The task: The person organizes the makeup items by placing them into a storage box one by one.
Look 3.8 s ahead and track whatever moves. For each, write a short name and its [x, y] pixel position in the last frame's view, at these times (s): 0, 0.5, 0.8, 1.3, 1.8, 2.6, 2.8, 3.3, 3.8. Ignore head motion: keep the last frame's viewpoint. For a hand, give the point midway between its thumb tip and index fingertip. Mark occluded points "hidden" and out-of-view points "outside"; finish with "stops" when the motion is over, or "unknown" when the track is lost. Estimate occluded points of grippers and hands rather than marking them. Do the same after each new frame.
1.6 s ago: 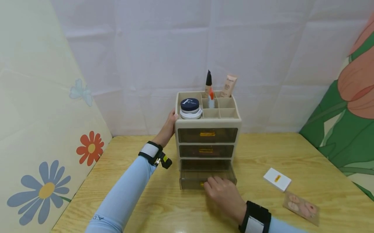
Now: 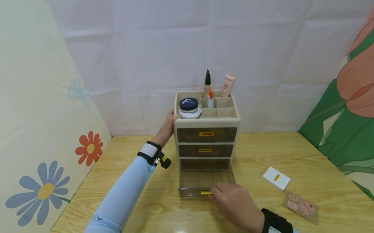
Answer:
clear packet of pink puffs: [301, 207] [301, 207] [301, 207] [301, 207] [297, 203] [295, 202] [291, 199] [275, 186] [245, 174]
right hand: [220, 196] [245, 183] [268, 184] [291, 193] [302, 205] [300, 204] [297, 201] [280, 188] [253, 175]

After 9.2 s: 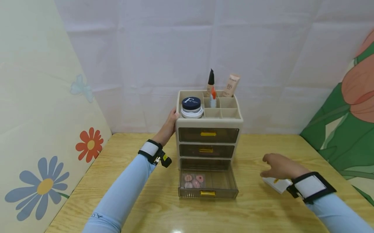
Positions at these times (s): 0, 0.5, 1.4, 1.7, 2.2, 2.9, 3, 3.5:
flat white box with gold label: [277, 182] [276, 181] [274, 181] [273, 181] [259, 175] [238, 172] [234, 172] hidden
right hand: [271, 168] [277, 175] [276, 179] [275, 177] [260, 171] [240, 169] [236, 170] unknown

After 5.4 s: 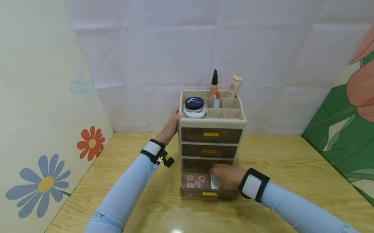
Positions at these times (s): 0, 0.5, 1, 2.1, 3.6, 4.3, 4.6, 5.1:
smoky transparent drawer with gold handle: [210, 184] [210, 184] [210, 184] [210, 184] [210, 176] [207, 168] [208, 167] [207, 165]
right hand: [224, 184] [225, 180] [223, 184] [219, 198] [217, 183] [215, 172] [214, 168] [214, 165]

